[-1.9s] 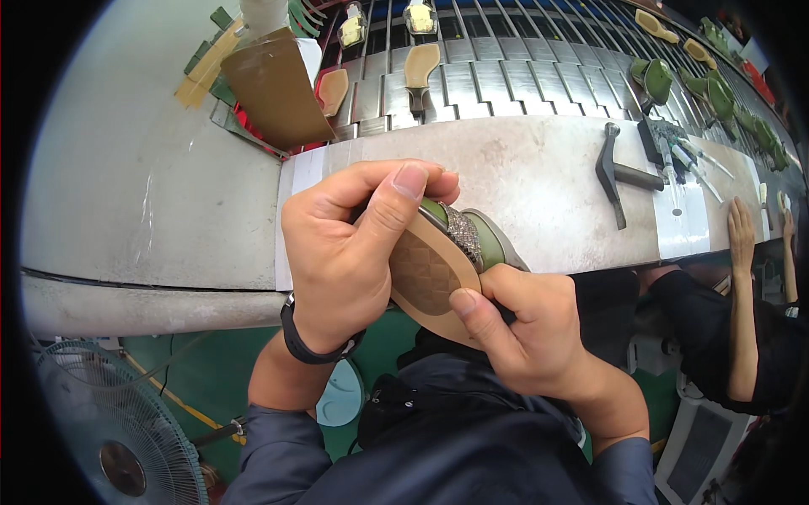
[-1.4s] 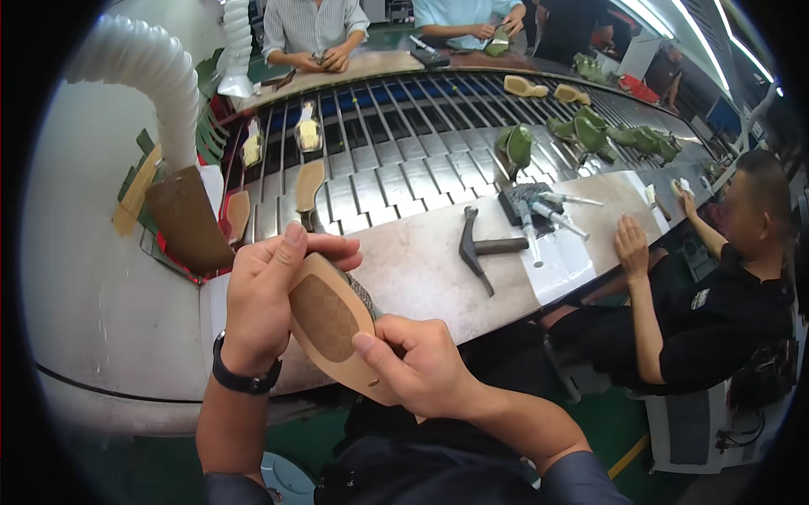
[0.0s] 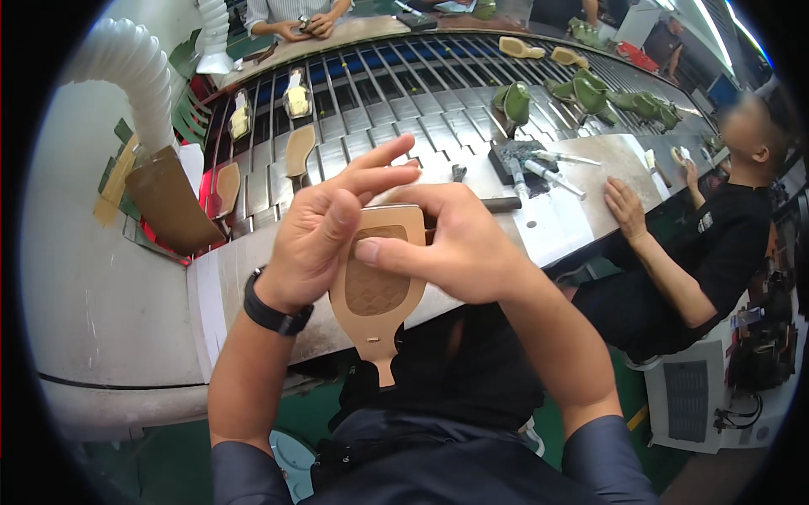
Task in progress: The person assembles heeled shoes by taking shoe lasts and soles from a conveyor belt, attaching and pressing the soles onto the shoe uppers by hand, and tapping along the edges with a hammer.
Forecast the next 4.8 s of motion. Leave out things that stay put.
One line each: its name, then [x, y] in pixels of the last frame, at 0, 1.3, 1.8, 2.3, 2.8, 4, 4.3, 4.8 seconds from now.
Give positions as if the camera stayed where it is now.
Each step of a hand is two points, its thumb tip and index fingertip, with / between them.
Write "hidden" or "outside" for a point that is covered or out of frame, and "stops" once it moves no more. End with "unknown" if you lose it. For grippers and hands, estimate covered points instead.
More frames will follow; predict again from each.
tan sole with silver heel: [377, 303] [347, 296] [353, 303] [342, 303] [343, 307] [381, 290] [387, 290] [390, 293]
silver shoe upper on green last: hidden [327, 293] [333, 300] [321, 298] [323, 305] [352, 302] stops
left hand: [329, 181]/[401, 166] [296, 210]/[358, 218] [333, 233]/[360, 227] [295, 214]/[359, 236] [328, 228]/[352, 240] [346, 182]/[390, 220] [358, 189]/[383, 221] [359, 189]/[381, 218]
right hand: [376, 237]/[381, 200] [363, 263]/[344, 241] [371, 281]/[359, 254] [358, 283]/[342, 254] [353, 280]/[335, 260] [359, 245]/[390, 248] [372, 255]/[401, 240] [366, 265]/[373, 254]

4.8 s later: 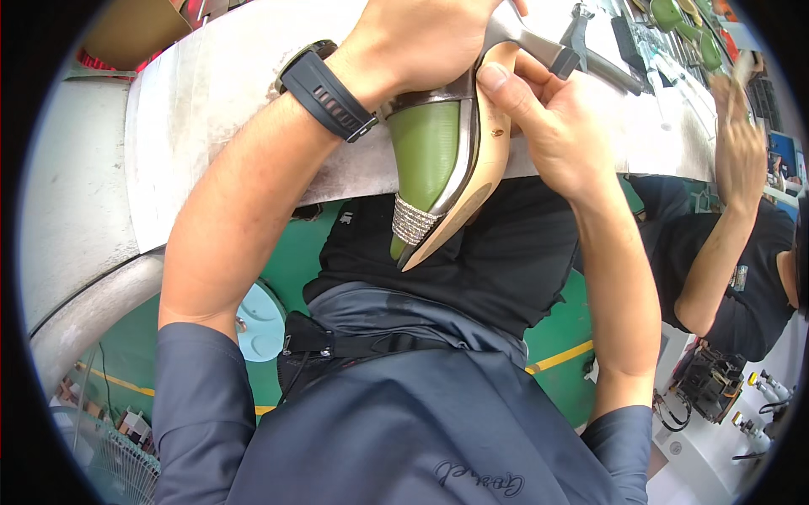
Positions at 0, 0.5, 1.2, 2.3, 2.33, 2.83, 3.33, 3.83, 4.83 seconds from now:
tan sole with silver heel: [493, 133] [496, 141] [482, 123] [417, 157] [418, 156] [423, 167] [471, 125] [473, 119] [529, 92]
silver shoe upper on green last: [427, 133] [435, 137] [428, 123] [418, 106] [418, 105] [420, 115] [455, 76] [475, 73] [498, 82]
black cobbler's hammer: [587, 53] [587, 53] [587, 53] [587, 53] [587, 53] [587, 53] [587, 53] [587, 53] [642, 161]
left hand: outside/[513, 14] outside/[517, 13] outside [418, 194]/[397, 106] [418, 194]/[397, 108] [428, 205]/[413, 128] [449, 217]/[435, 94] [472, 128]/[445, 82] [507, 118]/[546, 23]
right hand: [469, 72]/[466, 61] [472, 81]/[482, 63] [459, 54]/[471, 40] [434, 166]/[443, 75] [434, 167]/[443, 76] [456, 165]/[451, 89] [492, 62]/[531, 23] [515, 102]/[503, 32] [586, 146]/[595, 111]

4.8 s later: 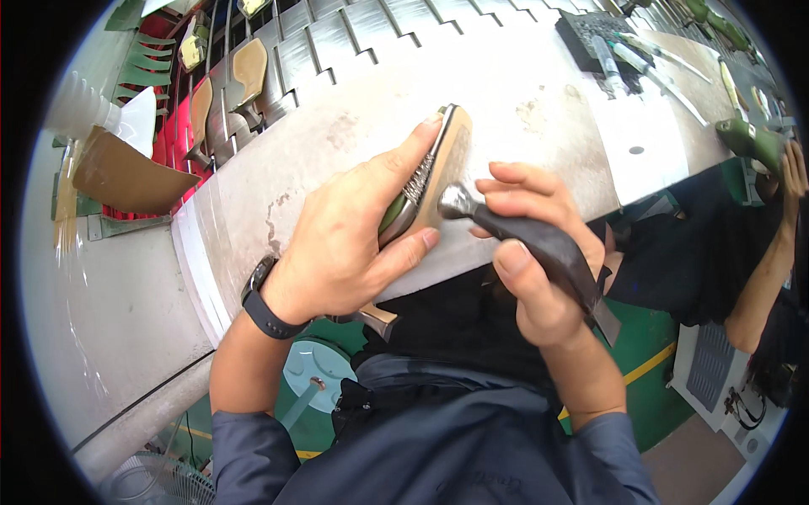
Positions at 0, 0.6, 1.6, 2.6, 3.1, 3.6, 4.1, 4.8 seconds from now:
tan sole with silver heel: [432, 202] [426, 201] [411, 233] [409, 224] [347, 171] [354, 255] [379, 403] [377, 265]
silver shoe upper on green last: [398, 208] [408, 203] [409, 205] [374, 215] [278, 203] [313, 258] [259, 301] [330, 261]
black cobbler's hammer: [544, 247] [536, 212] [421, 356] [494, 283] [562, 206] outside outside [500, 339]
left hand: [423, 231]/[428, 117] [407, 245]/[418, 119] [413, 242]/[398, 124] [395, 239]/[377, 157] [369, 254]/[223, 40] [425, 283]/[270, 84] [422, 357]/[346, 335] [425, 325]/[351, 307]
right hand: [488, 244]/[493, 200] [475, 219]/[469, 164] [393, 307]/[390, 274] [418, 294]/[407, 253] [494, 176]/[488, 152] outside outside/[396, 471] [471, 338]/[459, 308]

